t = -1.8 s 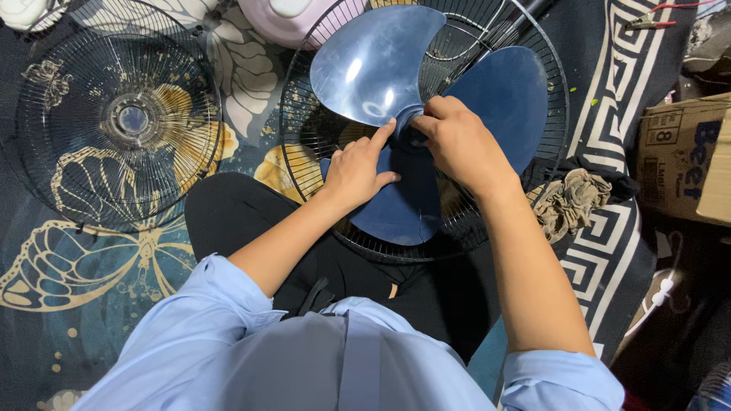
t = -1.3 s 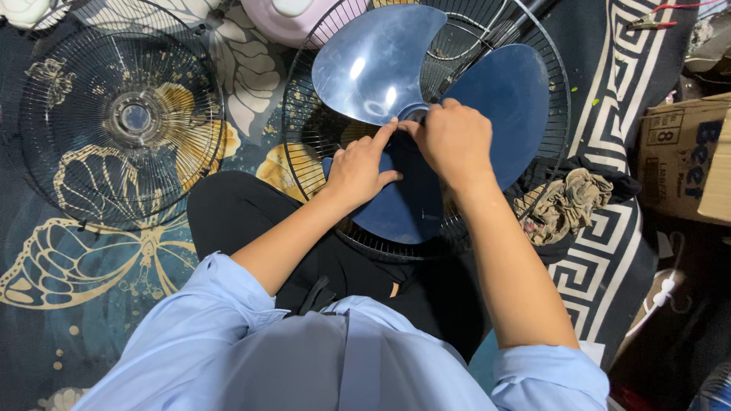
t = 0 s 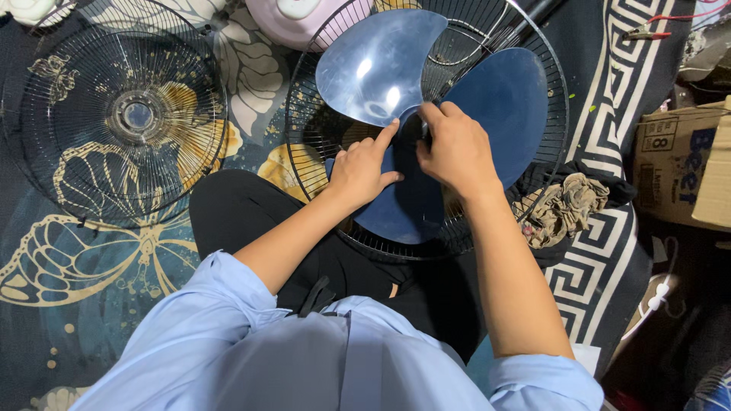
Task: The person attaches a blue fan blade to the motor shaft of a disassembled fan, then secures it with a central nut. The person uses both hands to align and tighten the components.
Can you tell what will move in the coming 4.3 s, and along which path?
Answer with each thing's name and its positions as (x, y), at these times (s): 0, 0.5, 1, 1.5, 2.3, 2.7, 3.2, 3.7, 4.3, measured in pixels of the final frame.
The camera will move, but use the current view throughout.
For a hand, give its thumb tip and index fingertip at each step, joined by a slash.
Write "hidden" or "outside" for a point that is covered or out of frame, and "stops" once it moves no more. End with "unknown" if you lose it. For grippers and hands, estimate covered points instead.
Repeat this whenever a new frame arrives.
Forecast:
left hand: (399, 181)/(393, 120) (399, 181)/(395, 120) (399, 182)/(394, 120) (399, 181)/(393, 120) (399, 181)/(392, 119) (395, 179)/(391, 118) (393, 180)/(384, 106) (397, 151)/(406, 98) (430, 142)/(433, 93)
right hand: (417, 147)/(427, 115) (406, 130)/(433, 123) (412, 135)/(438, 127) (419, 151)/(417, 113) (415, 141)/(430, 126) (427, 135)/(413, 117) (437, 150)/(441, 105) (462, 136)/(460, 122) (456, 148)/(459, 129)

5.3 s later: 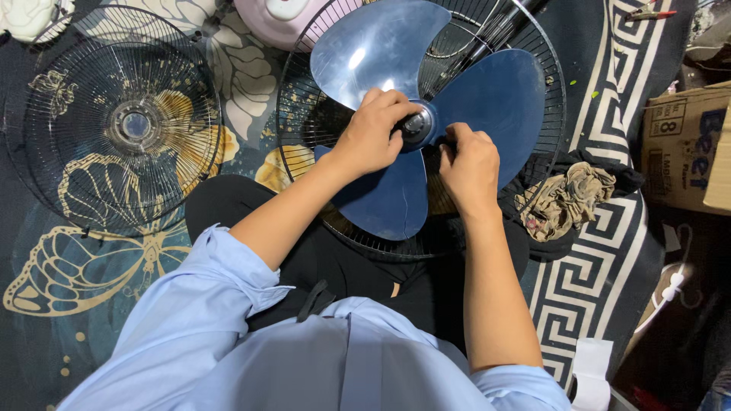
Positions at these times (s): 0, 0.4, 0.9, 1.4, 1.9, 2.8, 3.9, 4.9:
left hand: (399, 133)/(418, 105) (418, 142)/(408, 106) (411, 141)/(417, 93) (411, 139)/(416, 109) (409, 140)/(420, 110) (413, 145)/(408, 90) (408, 166)/(377, 118) (402, 169)/(387, 116)
right hand: (444, 145)/(449, 130) (443, 145)/(448, 130) (443, 144)/(450, 130) (443, 145)/(448, 131) (443, 144)/(449, 131) (442, 146)/(446, 133) (427, 122)/(423, 108) (413, 123)/(422, 116)

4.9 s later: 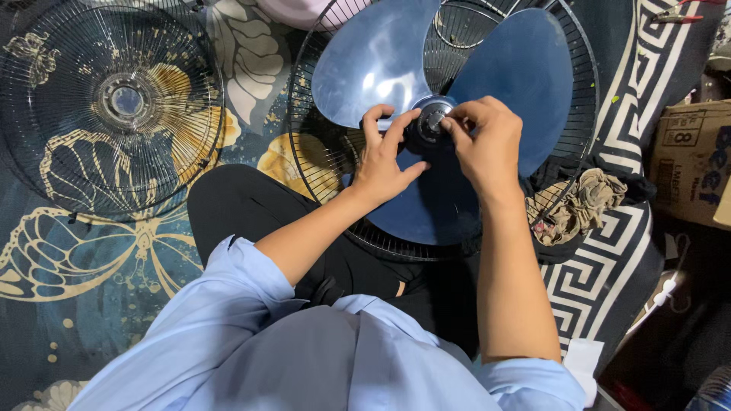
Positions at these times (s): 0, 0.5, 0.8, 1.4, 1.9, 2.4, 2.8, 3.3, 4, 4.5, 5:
right hand: (443, 121)/(453, 114) (446, 118)/(450, 105) (446, 112)/(449, 100) (498, 122)/(497, 113) (493, 128)/(494, 123) (424, 126)/(452, 119) (437, 136)/(430, 107) (426, 129)/(443, 116) (434, 139)/(435, 116) (434, 138)/(438, 113) (436, 139)/(425, 114)

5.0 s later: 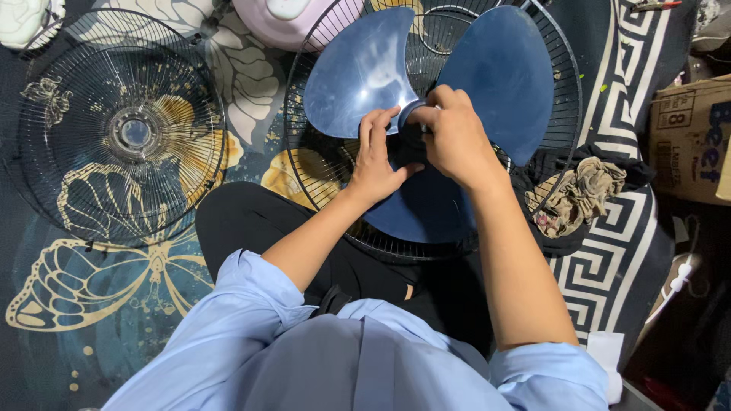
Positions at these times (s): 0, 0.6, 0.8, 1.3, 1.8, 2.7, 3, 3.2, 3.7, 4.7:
blue three-blade fan propeller: (420, 122) (421, 123) (421, 124) (420, 123) (428, 123) (432, 115) (431, 117) (430, 115) (433, 113) (434, 111)
left hand: (419, 168)/(395, 108) (417, 168)/(394, 109) (419, 168)/(395, 109) (418, 169)/(396, 108) (414, 145)/(428, 106) (431, 137)/(428, 92) (431, 133)/(432, 103) (430, 132)/(429, 101) (430, 132)/(426, 92) (428, 133)/(423, 93)
right hand: (425, 139)/(411, 115) (422, 144)/(425, 110) (419, 134)/(427, 117) (421, 133)/(427, 117) (466, 144)/(469, 110) (468, 142)/(472, 113) (467, 142)/(470, 115) stops

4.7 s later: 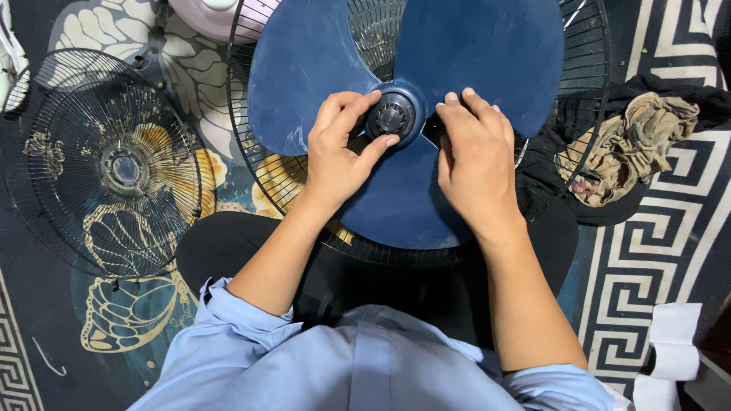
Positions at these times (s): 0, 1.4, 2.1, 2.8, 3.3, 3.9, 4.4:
left hand: (394, 139)/(376, 94) (396, 138)/(377, 94) (396, 136)/(377, 94) (397, 135)/(378, 93) (386, 142)/(380, 87) (405, 128)/(379, 107) (404, 129)/(380, 107)
right hand: (448, 135)/(442, 104) (452, 142)/(433, 91) (450, 145)/(424, 113) (444, 158)/(414, 133) (458, 168)/(416, 164) (452, 163)/(419, 158) (447, 157)/(424, 129)

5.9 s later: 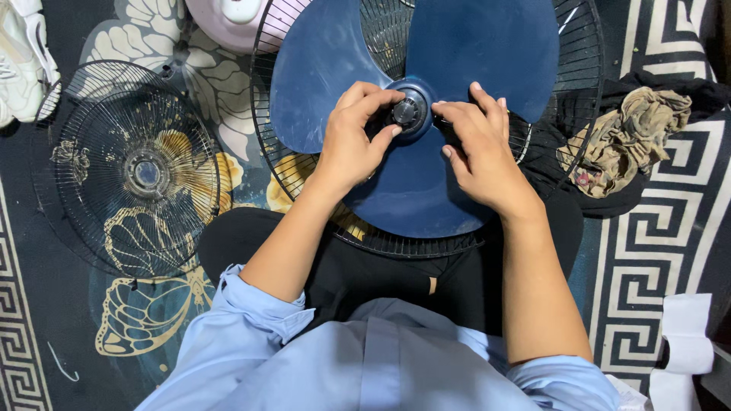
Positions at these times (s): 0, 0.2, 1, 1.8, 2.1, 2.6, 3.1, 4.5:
left hand: (398, 130)/(399, 97) (397, 129)/(402, 96) (396, 133)/(411, 95) (390, 138)/(402, 98) (395, 138)/(402, 97) (399, 138)/(402, 97) (400, 137)/(403, 96) (421, 136)/(414, 98)

